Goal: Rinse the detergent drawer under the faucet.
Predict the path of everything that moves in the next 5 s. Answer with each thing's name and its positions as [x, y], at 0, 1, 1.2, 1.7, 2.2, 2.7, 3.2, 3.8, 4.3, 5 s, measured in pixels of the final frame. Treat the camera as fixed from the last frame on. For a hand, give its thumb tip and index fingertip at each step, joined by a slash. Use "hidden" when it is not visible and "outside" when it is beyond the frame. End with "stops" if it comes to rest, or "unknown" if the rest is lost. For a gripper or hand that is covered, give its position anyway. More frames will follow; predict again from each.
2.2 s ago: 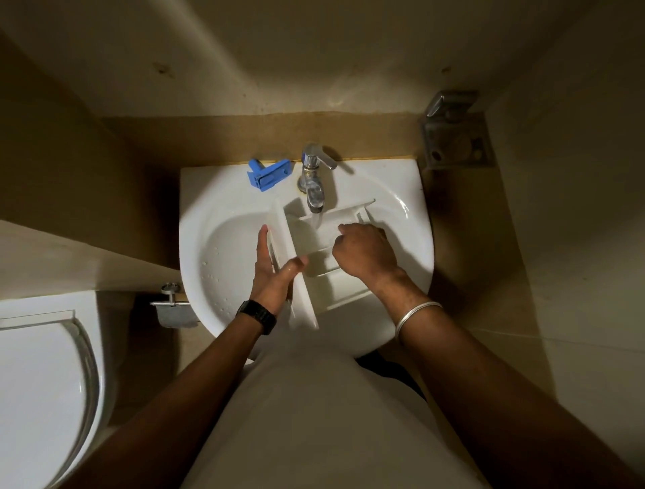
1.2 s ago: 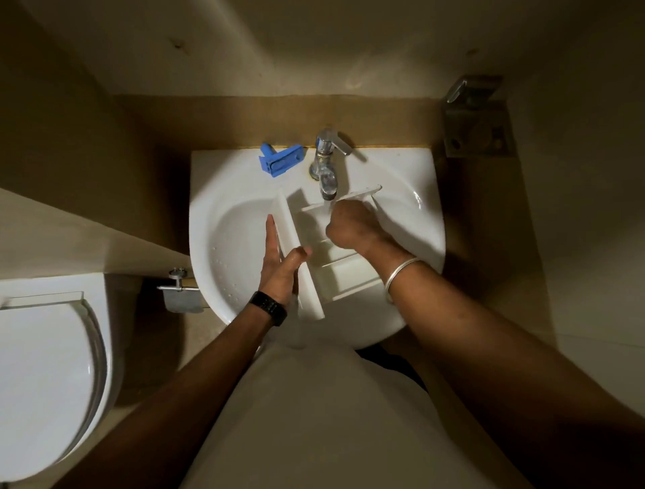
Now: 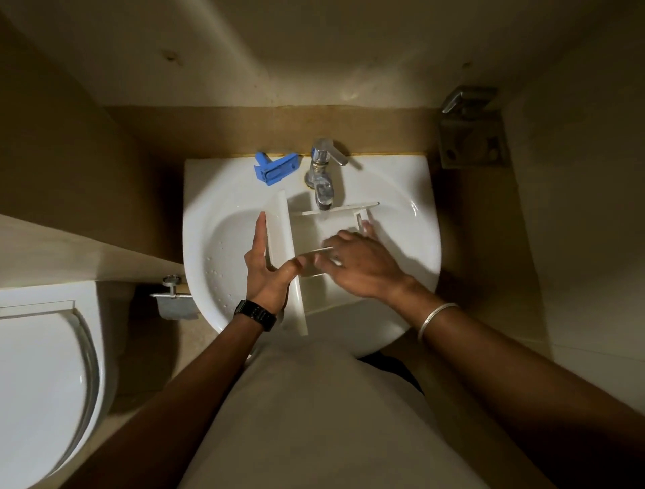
white plastic detergent drawer: [312, 260] [309, 228] [321, 260] [308, 267] [299, 282] [299, 282] [302, 278] [296, 270] [286, 270] [283, 268]
left hand: [304, 262]/[265, 216] [299, 255]/[271, 215] [299, 254]/[265, 221] [300, 249]/[240, 222] [296, 271]/[214, 261] [290, 267]/[220, 255] [279, 255]/[225, 250] [248, 245]/[230, 236] [223, 242]/[254, 247] [223, 256]/[252, 257]
right hand: [317, 254]/[325, 251] [307, 265]/[294, 258] [357, 250]/[338, 242] [330, 232]/[334, 226] [315, 229]/[318, 233] [321, 231]/[328, 237] [328, 222]/[330, 224] [326, 226]/[335, 224] [328, 228]/[325, 226] [338, 222]/[341, 218]

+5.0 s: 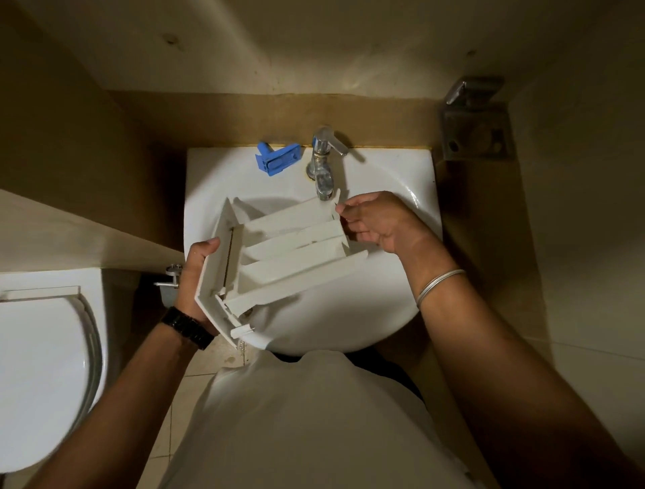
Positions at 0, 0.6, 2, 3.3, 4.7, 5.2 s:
white plastic detergent drawer: [279, 257] [280, 262] [300, 267] [304, 260] [300, 260] [298, 257]
left hand: [219, 242]/[249, 245] [264, 274]/[206, 231] [255, 256]/[254, 273] [279, 273]/[282, 284] [287, 274]/[266, 286] [283, 275]/[274, 283]
right hand: [336, 212]/[340, 209] [309, 201]/[319, 215] [338, 213]/[331, 213] [342, 232]/[300, 226] [330, 244]/[308, 236] [329, 266]/[308, 257]

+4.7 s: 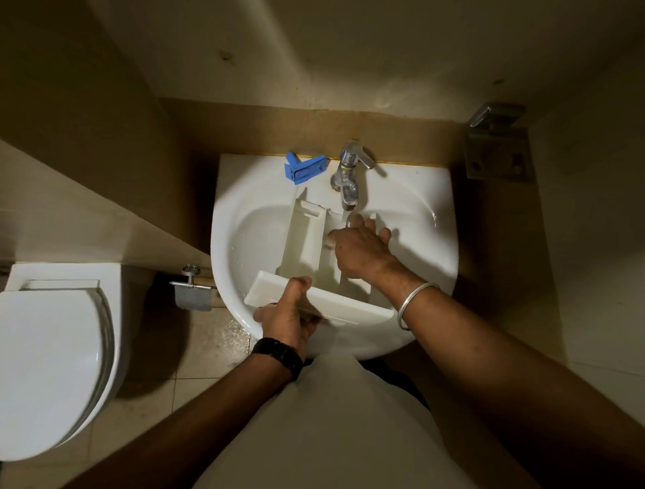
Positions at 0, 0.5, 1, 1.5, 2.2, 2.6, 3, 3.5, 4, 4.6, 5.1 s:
white plastic detergent drawer: [322, 266] [320, 263] [324, 265] [324, 265] [318, 269] [321, 269] [329, 272] [330, 270] [318, 266] [310, 255] [303, 263]
left hand: [311, 278]/[287, 289] [306, 279]/[295, 286] [312, 286]/[303, 288] [311, 284]/[303, 287] [304, 283]/[302, 289] [302, 281]/[307, 291] [306, 282]/[310, 295] [312, 292]/[308, 292] [313, 297]/[280, 294] [342, 297]/[258, 292] [300, 279]/[246, 295]
right hand: [350, 253]/[329, 244] [350, 273]/[329, 264] [358, 259]/[328, 248] [357, 265]/[325, 248] [343, 267]/[324, 260] [347, 274]/[333, 266] [355, 270]/[332, 264] [363, 249]/[330, 237] [364, 259]/[359, 225] [354, 270]/[345, 257] [358, 246]/[346, 226]

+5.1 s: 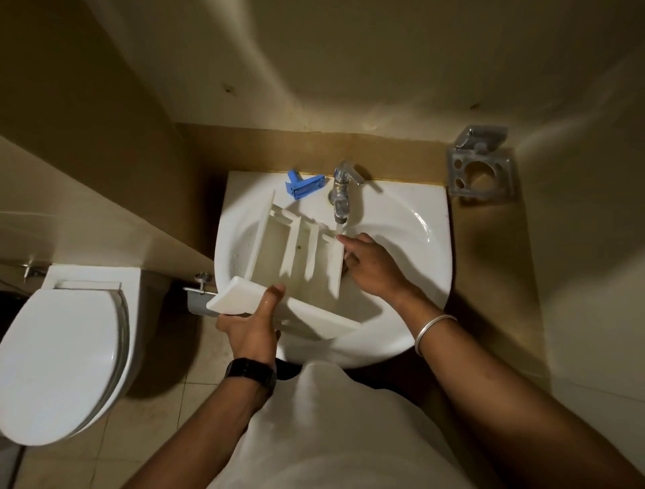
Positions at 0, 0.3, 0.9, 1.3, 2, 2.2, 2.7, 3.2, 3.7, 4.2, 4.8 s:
white plastic detergent drawer: [294, 270] [300, 272] [313, 273] [304, 272] [325, 267] [321, 273] [314, 268] [314, 274] [305, 271] [314, 275] [315, 274]
left hand: [284, 283]/[240, 298] [280, 281]/[252, 290] [291, 296]/[289, 294] [292, 300]/[271, 304] [277, 305]/[289, 338] [268, 279]/[257, 289] [295, 273]/[281, 268] [296, 280]/[281, 271] [289, 280]/[272, 271] [297, 288]/[285, 273] [297, 289]/[284, 274]
right hand: [350, 257]/[340, 238] [357, 270]/[335, 258] [362, 296]/[334, 301] [354, 256]/[328, 246] [357, 244]/[356, 240] [340, 238]/[351, 247] [344, 249]/[341, 241] [350, 262]/[340, 233] [358, 256]/[337, 250] [375, 293]/[342, 293] [382, 293]/[339, 291]

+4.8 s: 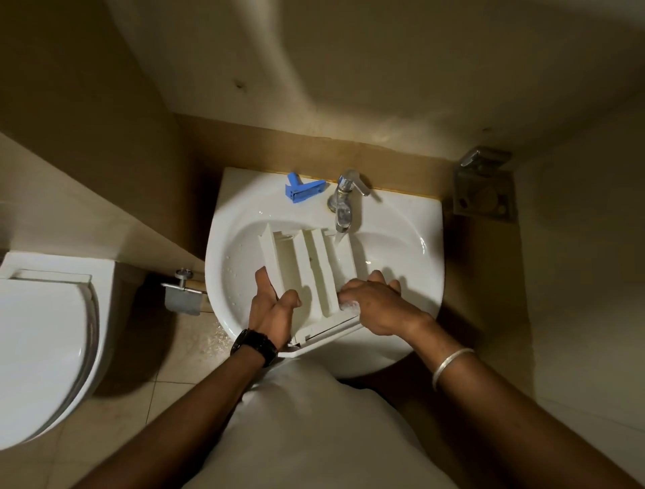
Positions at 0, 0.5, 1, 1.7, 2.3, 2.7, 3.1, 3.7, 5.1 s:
white plastic detergent drawer: [314, 284] [310, 281] [312, 283] [301, 282] [318, 293] [320, 292] [320, 292] [306, 286] hidden
left hand: [296, 299]/[282, 282] [295, 298]/[280, 280] [297, 297]/[279, 279] [286, 290]/[268, 282] [295, 298]/[284, 291] [299, 303]/[287, 281] [296, 306]/[288, 280] [284, 296]/[271, 287] unknown
right hand: [379, 305]/[334, 300] [362, 291]/[319, 272] [343, 256]/[349, 254] [327, 240]/[344, 260] [348, 233]/[358, 245] [332, 236]/[330, 235] [336, 243]/[327, 247] [333, 255]/[326, 252] unknown

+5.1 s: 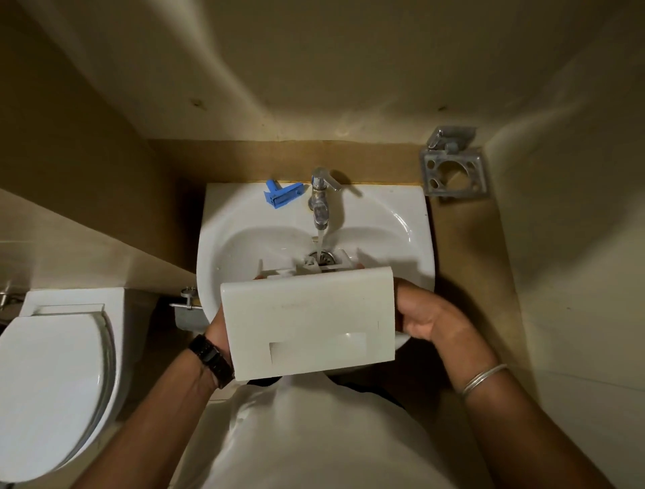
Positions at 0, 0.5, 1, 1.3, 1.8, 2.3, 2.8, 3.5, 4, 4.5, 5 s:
white plastic detergent drawer: hidden [288, 294] [287, 272] [297, 276] [298, 285] [290, 287] [294, 282] [299, 274] [298, 278] [301, 272] [303, 280]

